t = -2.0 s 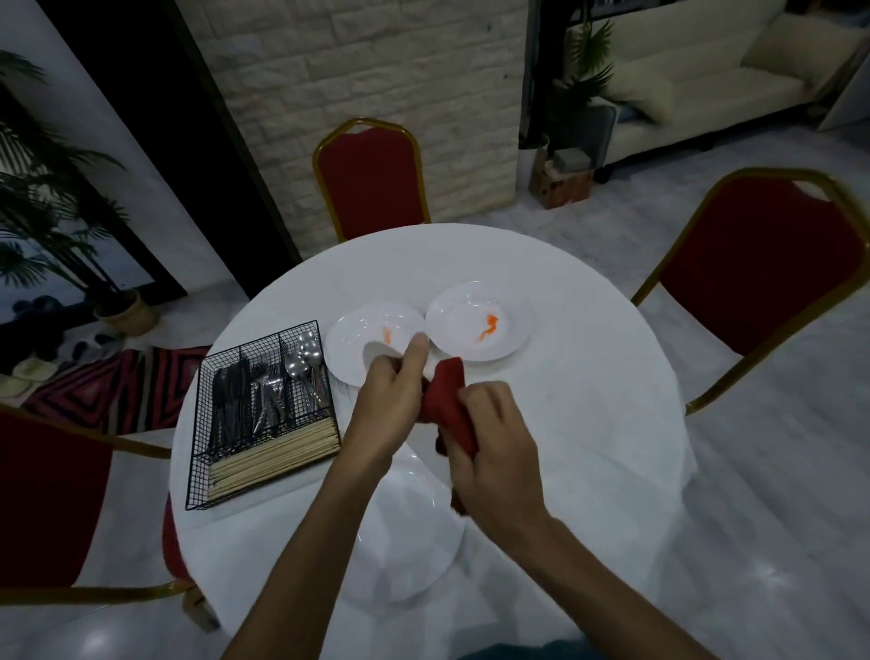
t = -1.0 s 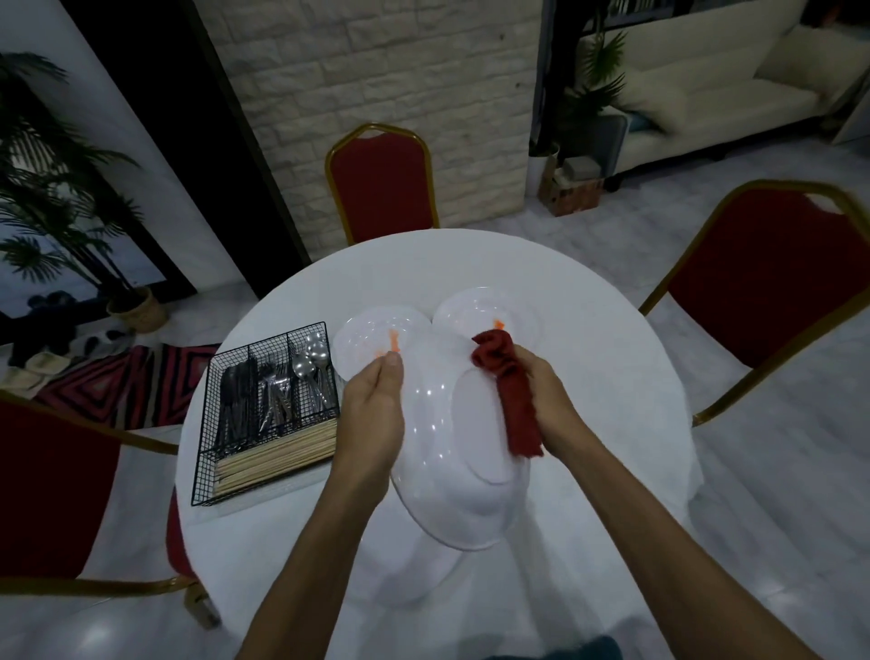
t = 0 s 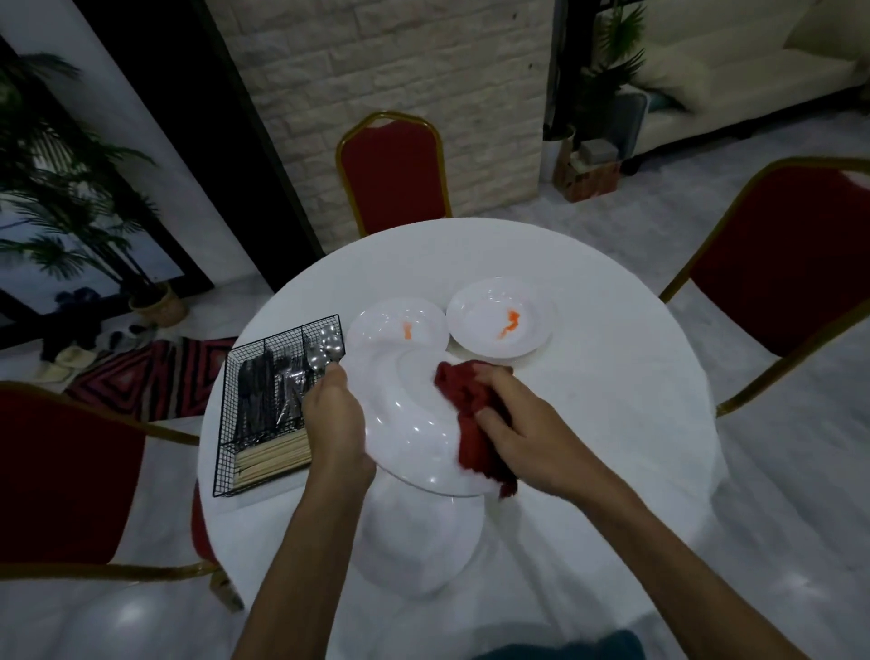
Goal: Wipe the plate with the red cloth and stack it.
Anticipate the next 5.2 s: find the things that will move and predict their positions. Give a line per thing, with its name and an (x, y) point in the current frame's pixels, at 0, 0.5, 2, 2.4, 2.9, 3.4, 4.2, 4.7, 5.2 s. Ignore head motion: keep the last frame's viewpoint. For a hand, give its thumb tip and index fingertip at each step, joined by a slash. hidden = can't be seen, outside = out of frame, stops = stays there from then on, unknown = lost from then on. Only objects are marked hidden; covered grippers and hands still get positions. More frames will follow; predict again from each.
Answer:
red cloth: (474, 419) (456, 397) (496, 414) (495, 370) (548, 396) (458, 390) (484, 465) (489, 433) (402, 462)
white plate: (421, 415) (444, 417) (420, 393) (460, 407) (456, 379) (437, 392) (460, 386) (454, 396) (464, 374)
left hand: (342, 364)/(365, 359) (377, 338)/(402, 348) (337, 330)/(348, 331) (398, 316)/(432, 330) (355, 315)/(382, 316) (433, 328)/(461, 351) (384, 330)/(435, 344) (385, 334)/(399, 327) (388, 307)/(402, 312)
right hand: (481, 409)/(462, 389) (464, 400)/(447, 383) (501, 369)/(495, 366) (436, 353)/(420, 317) (552, 321)/(526, 357) (462, 377)/(464, 378) (478, 426)/(468, 404) (502, 389)/(504, 381) (414, 424)/(399, 391)

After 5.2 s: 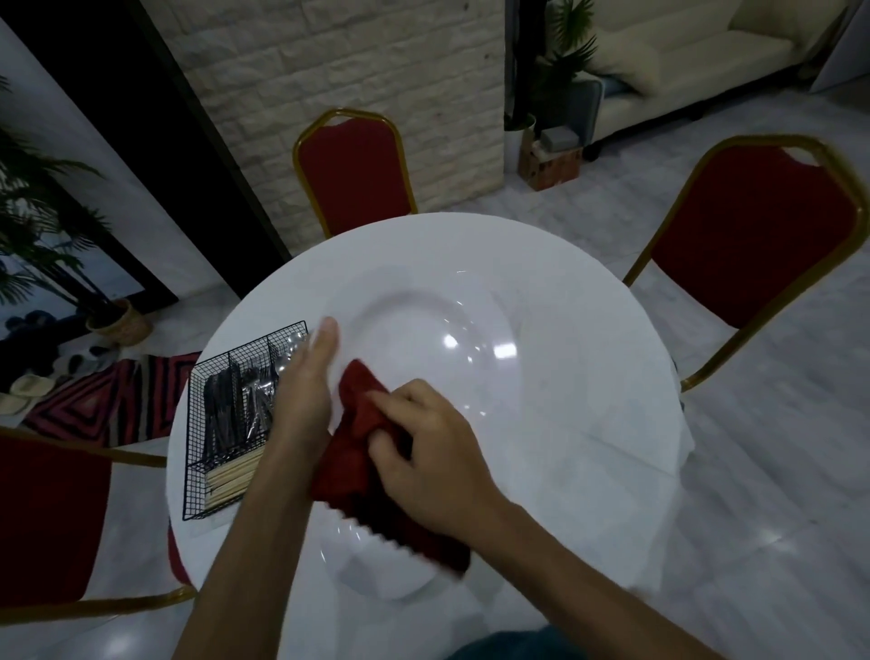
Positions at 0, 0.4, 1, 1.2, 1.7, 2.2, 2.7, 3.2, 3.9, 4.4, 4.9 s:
red cloth: (364, 469) (450, 392) (435, 482) (423, 439) (482, 430) (493, 506) (473, 509) (493, 513) (466, 544) (456, 486) (537, 422)
white plate: (424, 374) (421, 399) (442, 431) (452, 448) (397, 433) (422, 525) (402, 519) (399, 518) (391, 519) (395, 538) (395, 538)
left hand: (339, 312)/(358, 316) (337, 334)/(372, 337) (348, 367)/(392, 376) (367, 376)/(398, 376) (297, 394)/(334, 389) (337, 509)/(358, 516) (332, 554)/(328, 533) (319, 543)/(308, 533) (317, 578)/(314, 549) (357, 520)/(365, 507) (454, 418)/(463, 413)
right hand: (373, 431)/(358, 397) (460, 361)/(452, 342) (413, 440)/(408, 416) (408, 398)/(392, 367) (485, 388)/(483, 401) (481, 462)/(483, 478) (467, 479)/(475, 484) (488, 478)/(494, 483) (469, 515)/(470, 516) (457, 465)/(461, 467) (547, 403)/(542, 400)

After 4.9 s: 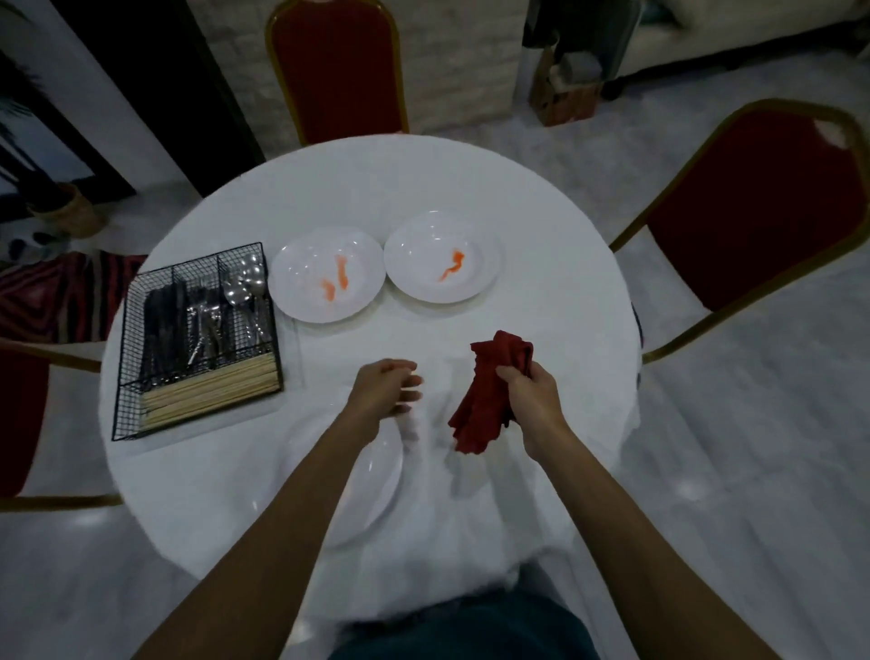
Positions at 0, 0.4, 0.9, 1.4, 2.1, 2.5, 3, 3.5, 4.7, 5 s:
red cloth: (488, 389) (515, 365) (518, 356) (458, 360) (328, 444) (290, 367) (251, 503) (327, 420) (287, 483) (242, 438)
white plate: (442, 257) (442, 255) (440, 281) (393, 382) (330, 404) (326, 400) (273, 405) (263, 411) (236, 412) (293, 420)
left hand: (404, 373)/(415, 369) (443, 289)/(438, 301) (428, 304)/(421, 294) (305, 394)/(320, 389) (200, 423)/(236, 416) (177, 401)/(219, 384) (99, 430)/(170, 398) (75, 424)/(128, 406) (48, 400)/(101, 375) (138, 396)/(204, 395)
right hand: (502, 372)/(498, 367) (520, 350)/(515, 346) (527, 342)/(518, 336) (455, 340)/(450, 341) (323, 502)/(324, 503) (275, 406)/(280, 359) (241, 520)/(237, 499) (356, 455)/(340, 423) (290, 474)/(283, 454) (251, 425)/(239, 402)

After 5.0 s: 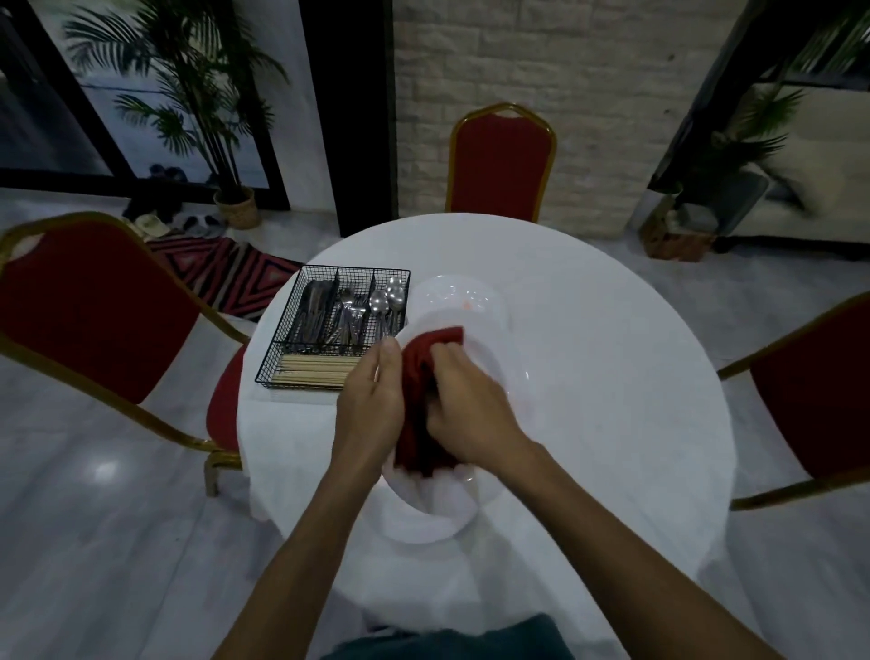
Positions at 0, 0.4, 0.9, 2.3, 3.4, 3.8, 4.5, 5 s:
red cloth: (421, 397) (413, 500) (477, 414) (441, 381) (419, 403) (434, 449) (421, 438) (403, 425)
white plate: (455, 401) (434, 387) (432, 399) (434, 403) (473, 394) (425, 381) (409, 368) (452, 380)
left hand: (389, 333)/(416, 352) (369, 323)/(402, 332) (364, 325)/(394, 326) (357, 323)/(385, 326) (376, 318)/(407, 333) (340, 306)/(373, 311) (300, 287)/(324, 301) (341, 317)/(386, 335)
right hand: (431, 390)/(431, 369) (418, 462)/(421, 458) (492, 428)/(493, 411) (452, 394)/(450, 387) (419, 414)/(408, 387) (421, 485)/(420, 478) (399, 507)/(396, 494) (397, 419)/(366, 371)

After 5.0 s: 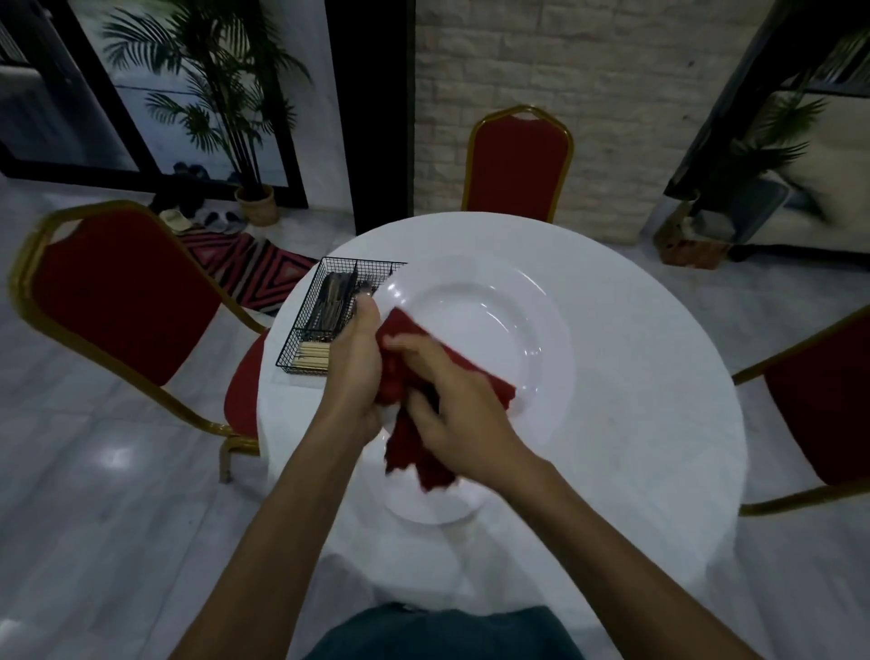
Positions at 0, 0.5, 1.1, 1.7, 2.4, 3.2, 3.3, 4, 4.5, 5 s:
red cloth: (424, 397) (439, 415) (422, 432) (524, 339) (483, 367) (508, 408) (520, 405) (545, 376) (562, 381) (561, 408)
white plate: (470, 358) (430, 347) (421, 362) (473, 381) (472, 450) (469, 335) (473, 335) (510, 438) (509, 346) (512, 455)
left hand: (368, 294)/(408, 314) (332, 286)/(360, 293) (325, 303)/(349, 313) (383, 306)/(410, 316) (451, 313)/(476, 346) (396, 249)/(429, 265) (398, 256)/(429, 265) (498, 300)/(512, 333) (454, 247)/(486, 274) (497, 333)/(520, 361)
right hand: (418, 392)/(390, 345) (409, 429)/(397, 389) (413, 444)/(405, 413) (530, 345)/(523, 318) (454, 364)/(491, 336) (529, 360)/(512, 372) (535, 353)/(521, 363) (495, 357)/(548, 328) (558, 315)/(562, 324) (504, 383)/(533, 363)

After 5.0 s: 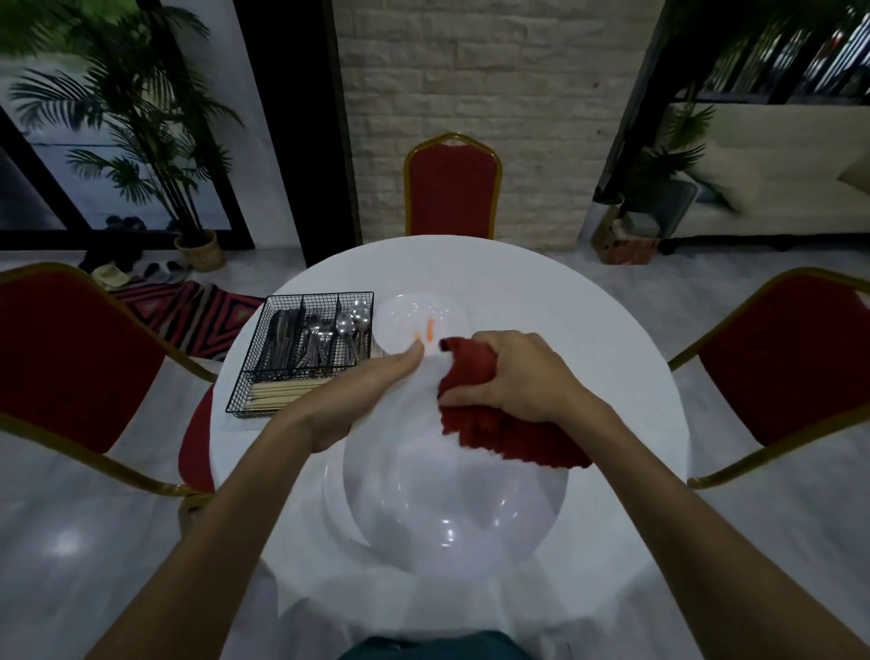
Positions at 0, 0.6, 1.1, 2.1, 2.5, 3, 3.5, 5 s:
red cloth: (496, 411) (487, 419) (473, 401) (475, 402) (460, 393) (462, 433) (492, 416) (403, 419)
white plate: (455, 463) (428, 405) (426, 454) (423, 457) (415, 453) (405, 378) (411, 445) (417, 431)
left hand: (424, 349)/(452, 372) (345, 335)/(362, 329) (393, 337)/(414, 373) (404, 334)/(428, 366) (394, 324)/(404, 362) (307, 302)/(341, 308) (367, 336)/(386, 350) (323, 368)/(333, 366)
right hand: (440, 395)/(467, 372) (471, 365)/(479, 369) (425, 373)/(460, 363) (423, 376)/(440, 366) (414, 348)/(425, 349) (491, 361)/(475, 376) (458, 352)/(464, 363) (411, 430)/(402, 389)

